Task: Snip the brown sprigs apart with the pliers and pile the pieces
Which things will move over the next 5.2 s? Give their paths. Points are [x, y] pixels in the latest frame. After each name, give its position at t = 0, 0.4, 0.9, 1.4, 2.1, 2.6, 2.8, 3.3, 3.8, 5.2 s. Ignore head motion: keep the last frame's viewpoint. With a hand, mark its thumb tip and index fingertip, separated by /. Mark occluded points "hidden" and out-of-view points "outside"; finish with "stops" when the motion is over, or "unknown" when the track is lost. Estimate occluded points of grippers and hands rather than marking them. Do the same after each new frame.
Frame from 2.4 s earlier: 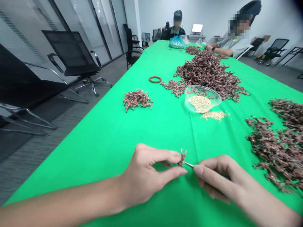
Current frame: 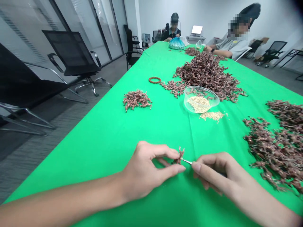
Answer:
black-handled pliers: [190, 163] [200, 162] [199, 164] [199, 166] [200, 165] [199, 166] [199, 166] [201, 166] [202, 165] [201, 163]
left hand: [185, 169]/[182, 163] [186, 164]/[177, 160] [186, 166]/[179, 162] [185, 169]/[181, 166] [186, 170]/[180, 164] [186, 171]/[180, 164] [186, 172]/[180, 165] [185, 173]/[181, 167] [186, 168]/[179, 162] [181, 154]/[182, 152]
right hand: [195, 169]/[197, 180] [195, 165]/[199, 156] [195, 165]/[200, 159] [195, 167]/[193, 165] [197, 168]/[199, 158] [198, 168]/[202, 164] [198, 167]/[202, 165] [194, 171]/[195, 176] [194, 170]/[196, 176] [195, 169]/[195, 169]

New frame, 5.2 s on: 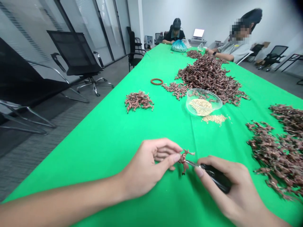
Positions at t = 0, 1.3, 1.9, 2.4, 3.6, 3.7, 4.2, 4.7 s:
black-handled pliers: [205, 168] [205, 168] [203, 168] [206, 174] [196, 174] [196, 174] [196, 177] [200, 180]
brown sprig: [184, 160] [178, 153] hidden hidden hidden hidden hidden hidden
left hand: [185, 158]/[185, 155] [188, 168]/[180, 154] [144, 94]/[140, 97] [211, 190]/[198, 178] [188, 176]/[183, 190] [188, 175]/[182, 189] [195, 172]/[187, 196] [184, 166]/[188, 186]
right hand: [198, 174]/[198, 174] [198, 175]/[198, 171] [198, 176]/[193, 170] [207, 182]/[202, 182] [193, 183]/[190, 167] [189, 188]/[190, 165] [193, 184]/[190, 154] [203, 185]/[198, 163]

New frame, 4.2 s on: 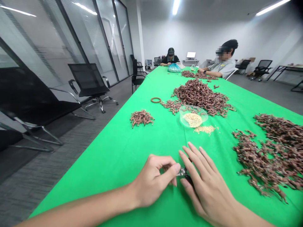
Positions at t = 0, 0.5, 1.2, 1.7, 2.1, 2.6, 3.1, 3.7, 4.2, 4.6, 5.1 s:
black-handled pliers: [184, 173] [186, 174] [181, 193] [184, 200] [188, 183] [188, 166] [188, 167] [188, 167] [189, 165] [188, 168] [186, 171]
brown sprig: hidden hidden hidden [234, 159] [179, 152] [172, 159] [172, 162] [172, 163] [171, 159] [170, 158] [168, 159]
left hand: [181, 167]/[177, 186] [173, 163]/[178, 179] [227, 156]/[225, 157] [237, 164]/[229, 163] [184, 157]/[183, 152] [179, 170]/[175, 162] [180, 175]/[174, 165] [179, 175]/[172, 166] [178, 168]/[174, 163] [177, 165]/[176, 155] [177, 161]/[177, 162]
right hand: [184, 181]/[179, 156] [189, 179]/[187, 163] [182, 200]/[186, 191] [183, 210]/[189, 196] [190, 190]/[187, 183] [187, 171]/[186, 166] [185, 171]/[185, 167] [184, 172]/[186, 168] [186, 170]/[187, 164] [187, 173]/[187, 167] [185, 177]/[185, 171]

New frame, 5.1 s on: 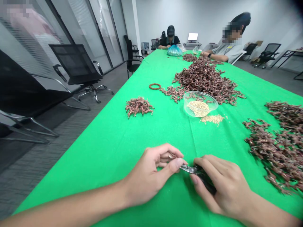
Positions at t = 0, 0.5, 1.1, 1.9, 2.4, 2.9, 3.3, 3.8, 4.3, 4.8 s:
black-handled pliers: [195, 170] [202, 178] [201, 185] [207, 190] [206, 181] [200, 176] [198, 178] [198, 179] [202, 170] [201, 166]
brown sprig: [173, 158] [178, 161] [181, 169] [180, 175] [177, 166] [176, 168] [177, 170] [176, 168] [178, 165] [161, 135]
left hand: [186, 162]/[184, 161] [181, 167]/[186, 150] [184, 177]/[192, 158] [187, 187]/[192, 179] [184, 173]/[182, 169] [188, 179]/[180, 172] [188, 180]/[179, 173] [187, 179]/[178, 172] [184, 173]/[176, 164] [169, 138]/[160, 130]
right hand: [194, 177]/[194, 170] [201, 167]/[202, 196] [197, 170]/[206, 207] [199, 173]/[215, 210] [202, 170]/[208, 205] [199, 183]/[199, 169] [197, 186]/[198, 175] [196, 185]/[196, 175] [200, 177]/[198, 168] [200, 173]/[199, 169]

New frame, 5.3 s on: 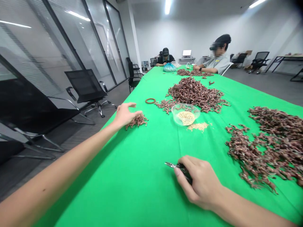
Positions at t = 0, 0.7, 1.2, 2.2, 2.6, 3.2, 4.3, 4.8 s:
black-handled pliers: [179, 167] [173, 180] [172, 184] [179, 166] stops
brown sprig: hidden hidden hidden [162, 160] [160, 165] [160, 166] [163, 166] [163, 166]
left hand: [142, 111]/[138, 107] [244, 174]/[251, 170] [226, 173]/[223, 171] [167, 164]/[165, 160] [167, 168]/[168, 166] [162, 161]/[169, 166] [168, 174]/[163, 161] [168, 175]/[164, 161]
right hand: [177, 171]/[179, 172] [170, 188]/[173, 174] [169, 195]/[175, 182] [177, 170]/[177, 165] [175, 173]/[177, 163] [176, 170]/[179, 167] [175, 170]/[177, 173] [176, 171]/[177, 174]

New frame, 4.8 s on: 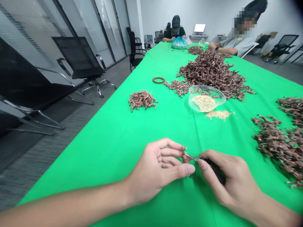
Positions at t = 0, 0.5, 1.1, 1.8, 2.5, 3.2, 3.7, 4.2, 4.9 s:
black-handled pliers: [204, 160] [204, 159] [206, 160] [204, 164] [203, 164] [200, 167] stops
brown sprig: [186, 160] [185, 159] [179, 152] [182, 160] [180, 160] stops
left hand: [199, 175]/[185, 153] [197, 172]/[185, 152] [190, 164]/[188, 153] [194, 170]/[187, 151] [193, 169]/[191, 158] [193, 169]/[191, 161] [190, 167]/[189, 162] [194, 172]/[191, 162] [192, 170]/[189, 165]
right hand: [199, 165]/[200, 169] [201, 164]/[202, 167] [203, 165]/[202, 166] [203, 171]/[202, 170] [201, 171]/[200, 167] [200, 173]/[197, 167] stops

